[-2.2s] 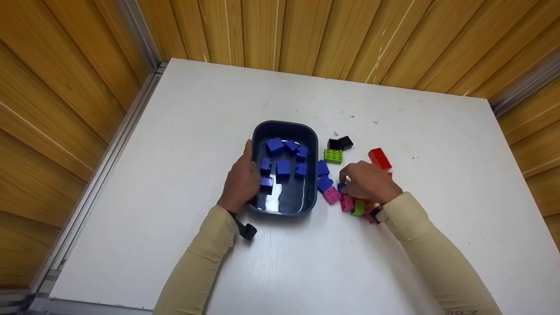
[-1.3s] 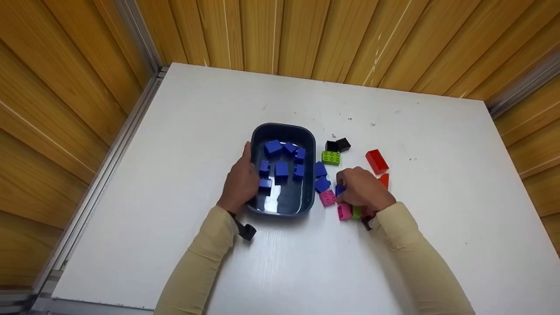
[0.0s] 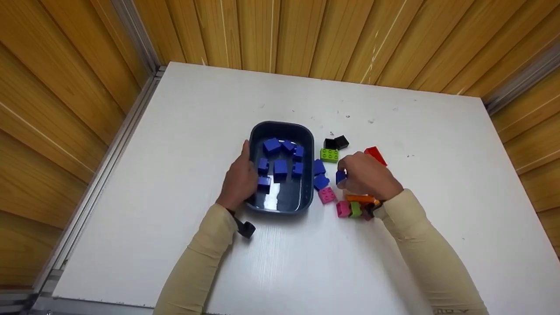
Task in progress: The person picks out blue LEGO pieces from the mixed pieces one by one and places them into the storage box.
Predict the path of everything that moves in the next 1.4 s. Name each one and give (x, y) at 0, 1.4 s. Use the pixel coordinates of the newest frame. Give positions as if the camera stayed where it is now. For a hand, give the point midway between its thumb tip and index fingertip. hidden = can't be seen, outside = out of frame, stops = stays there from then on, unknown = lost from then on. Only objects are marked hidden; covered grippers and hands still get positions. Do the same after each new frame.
small blue LEGO brick: (341, 177) (316, 165)
right hand: (342, 186) (320, 177)

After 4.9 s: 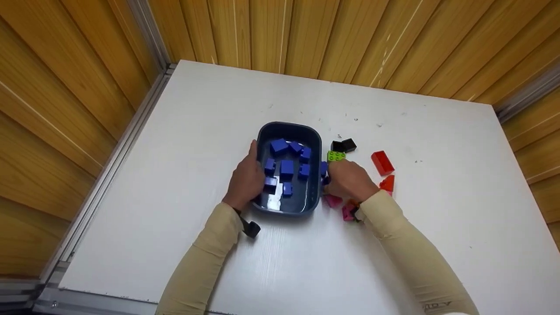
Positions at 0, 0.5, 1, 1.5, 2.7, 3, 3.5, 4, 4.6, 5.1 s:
square blue LEGO brick: (326, 182) (324, 182) (324, 182) (324, 182) (332, 174) (333, 173) (328, 170) (316, 168) (306, 171) (304, 174)
right hand: (330, 189) (333, 188) (332, 188) (332, 188) (337, 187) (338, 184) (335, 181) (324, 179) (313, 180) (312, 182)

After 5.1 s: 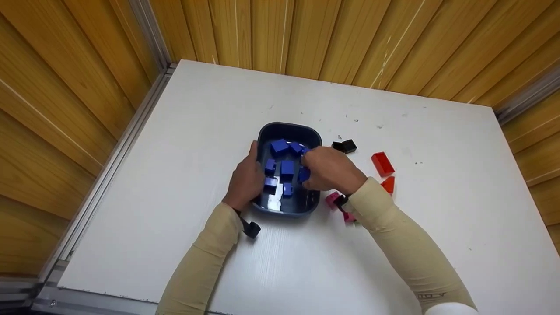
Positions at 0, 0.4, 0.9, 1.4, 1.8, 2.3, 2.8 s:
square blue LEGO brick: (304, 174) (303, 177) (302, 180) (301, 184) (299, 187) (298, 190) (300, 192)
right hand: (312, 183) (312, 185) (311, 188) (310, 188) (309, 190) (308, 191) (319, 158)

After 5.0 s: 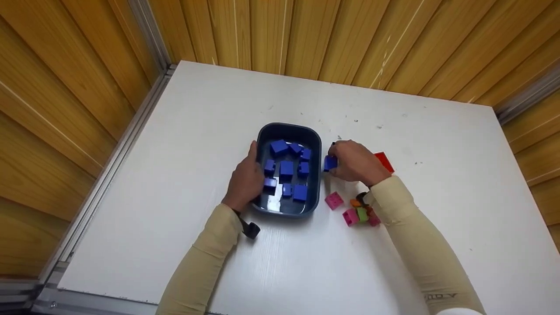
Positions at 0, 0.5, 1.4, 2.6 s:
square blue LEGO brick: (330, 163) (329, 161) (316, 160) (294, 175)
right hand: (334, 169) (333, 168) (318, 168) (299, 181)

